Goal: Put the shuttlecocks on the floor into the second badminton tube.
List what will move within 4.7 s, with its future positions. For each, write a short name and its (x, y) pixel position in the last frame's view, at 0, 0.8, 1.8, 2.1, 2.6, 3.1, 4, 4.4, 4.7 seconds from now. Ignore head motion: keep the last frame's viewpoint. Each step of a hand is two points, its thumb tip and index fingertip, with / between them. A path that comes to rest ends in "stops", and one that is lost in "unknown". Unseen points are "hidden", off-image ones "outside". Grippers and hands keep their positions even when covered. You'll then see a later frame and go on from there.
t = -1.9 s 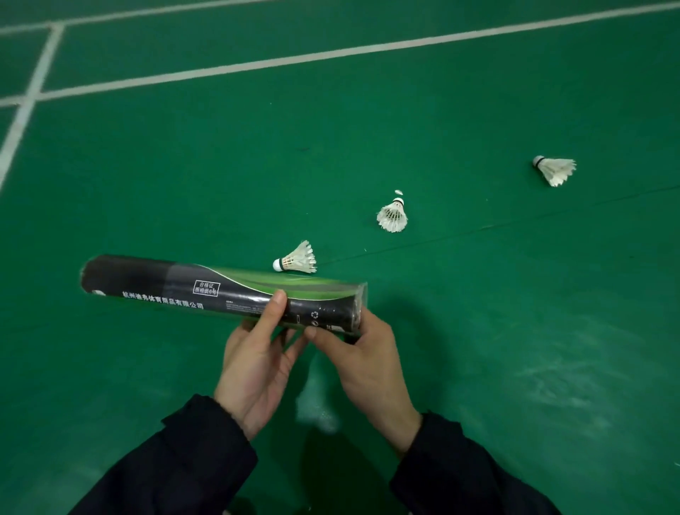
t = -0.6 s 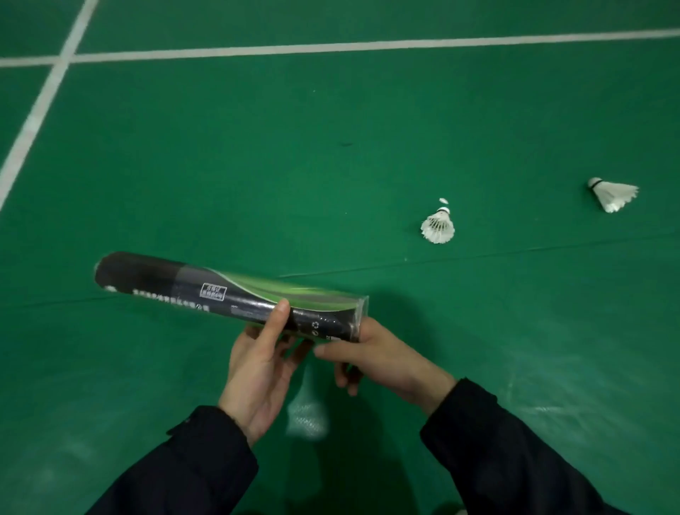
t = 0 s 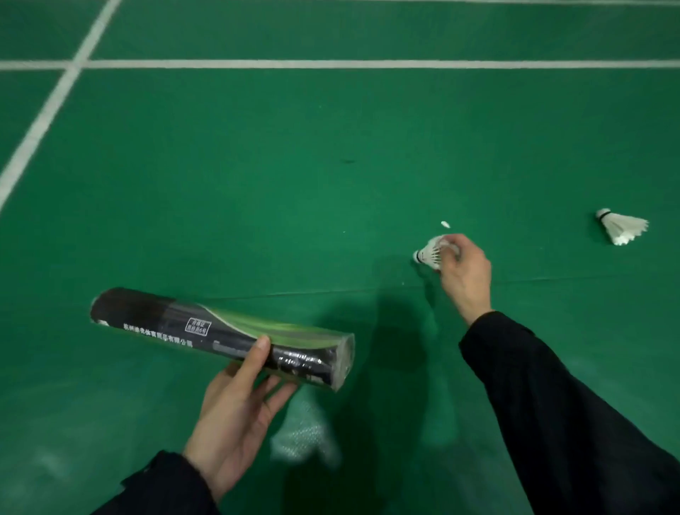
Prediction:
green and black shuttlecock tube: (223, 336) (255, 335) (318, 303) (396, 273) (587, 192) (602, 141) (594, 139) outside outside
white feather shuttlecock: (622, 226) (622, 226) (622, 226) (622, 226) (622, 226) (622, 226) outside outside hidden
left hand: (267, 342)/(281, 344) (296, 345)/(314, 349) (367, 324)/(367, 329) (447, 308)/(441, 309) (651, 216)/(607, 243) (639, 154)/(614, 181) (642, 151)/(620, 174) outside outside
right hand: (446, 252)/(437, 246) (333, 390)/(325, 379) (388, 375)/(389, 354) (460, 355)/(461, 338) outside/(675, 265) outside outside outside outside

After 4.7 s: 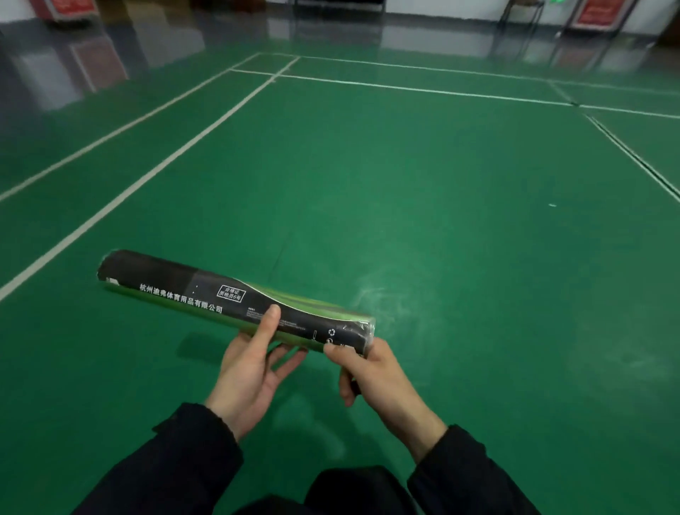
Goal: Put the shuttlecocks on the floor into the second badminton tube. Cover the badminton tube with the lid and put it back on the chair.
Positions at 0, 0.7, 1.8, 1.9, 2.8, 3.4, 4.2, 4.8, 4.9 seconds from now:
green and black shuttlecock tube: (236, 303) (311, 327) hidden hidden hidden hidden hidden hidden hidden
left hand: (275, 310)/(281, 314) (348, 339)/(350, 343) unknown
right hand: (329, 350)/(320, 341) (396, 371)/(385, 367) unknown

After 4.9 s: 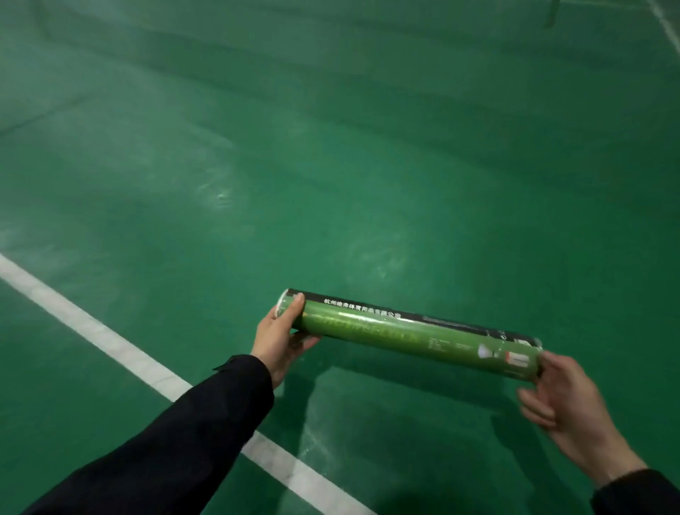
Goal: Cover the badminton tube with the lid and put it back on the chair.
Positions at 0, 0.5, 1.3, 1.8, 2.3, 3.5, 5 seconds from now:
green and black shuttlecock tube: (409, 333) (385, 330) (395, 336) (426, 342) (418, 360) (420, 393) hidden
left hand: (304, 299)/(305, 306) (275, 297)/(281, 302) (276, 310)/(298, 293) (316, 288)/(337, 286) (302, 316)/(310, 308) (332, 332)/(341, 327) outside
right hand: (534, 356)/(508, 356) (483, 360)/(473, 361) (528, 349)/(504, 350) (536, 372)/(523, 375) (537, 371)/(512, 374) (523, 401)/(514, 411) unknown

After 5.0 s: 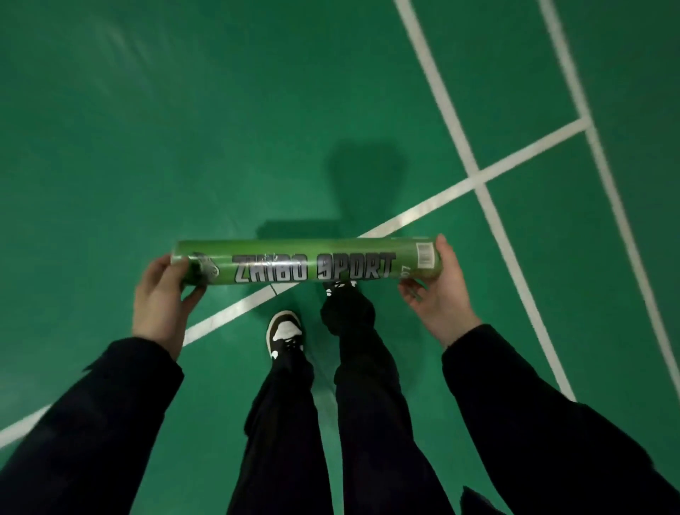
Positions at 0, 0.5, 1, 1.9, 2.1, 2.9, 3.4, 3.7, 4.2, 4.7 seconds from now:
green and black shuttlecock tube: (306, 261) outside outside outside outside outside outside outside outside outside
left hand: (185, 259)/(190, 254) (593, 341)/(632, 340) outside outside outside outside outside outside outside outside
right hand: (436, 241)/(409, 250) outside outside outside outside outside outside outside outside outside

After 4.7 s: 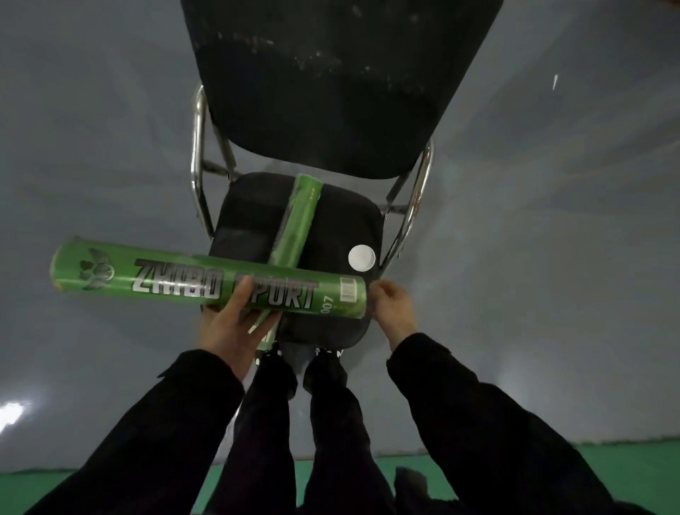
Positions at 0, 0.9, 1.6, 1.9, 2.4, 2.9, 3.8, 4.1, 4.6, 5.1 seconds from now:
green and black shuttlecock tube: (212, 281) (200, 288) (158, 253) (167, 181) (161, 175) (113, 221) (113, 206) (134, 228) (186, 260) (237, 277)
round white tube lid: (362, 258) (348, 297) (423, 265) (478, 221) (506, 222) (455, 220) (482, 235) (448, 227) (456, 242) (521, 264)
left hand: (257, 281)/(247, 278) (229, 289)/(228, 287) (206, 255)/(245, 246) (218, 167)/(255, 171) (239, 162)/(254, 160) (174, 193)/(204, 192) (199, 190)/(215, 180) (203, 208)/(217, 201) (199, 229)/(235, 238) outside/(29, 214)
right hand: (372, 288)/(370, 287) (355, 285)/(356, 284) (413, 262)/(407, 253) (468, 221)/(482, 208) (536, 226)/(493, 206) (479, 240)/(443, 208) (415, 285)/(417, 236) (492, 238)/(453, 214) (469, 271)/(467, 236) (487, 242)/(473, 223)

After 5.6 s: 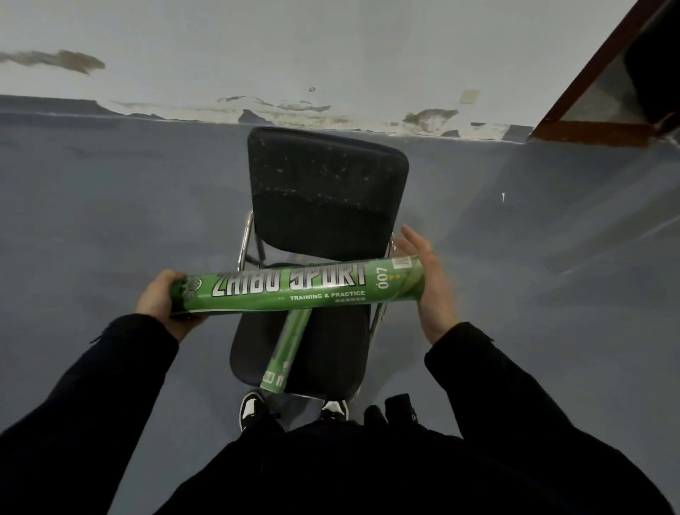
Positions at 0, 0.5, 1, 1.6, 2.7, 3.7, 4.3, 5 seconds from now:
green and black shuttlecock tube: (297, 287) (299, 282) (298, 285) (290, 286) (281, 299) (270, 292) (271, 289) (279, 294)
round white tube lid: (419, 286) (428, 288) (425, 266) (419, 269) (410, 294) (402, 273) (404, 263) (401, 251)
left hand: (186, 277)/(192, 279) (188, 250)/(193, 253) (194, 279)/(200, 284) (177, 279)/(191, 282) (164, 281)/(172, 280) (153, 285)/(161, 286) (149, 293)/(152, 290) (165, 318)/(172, 313)
right hand: (420, 242)/(402, 229) (424, 278)/(406, 264) (426, 259)/(415, 241) (422, 252)/(396, 246) (395, 285)/(365, 296) (395, 274)/(391, 276) (404, 259)/(401, 256) (401, 253)/(398, 253)

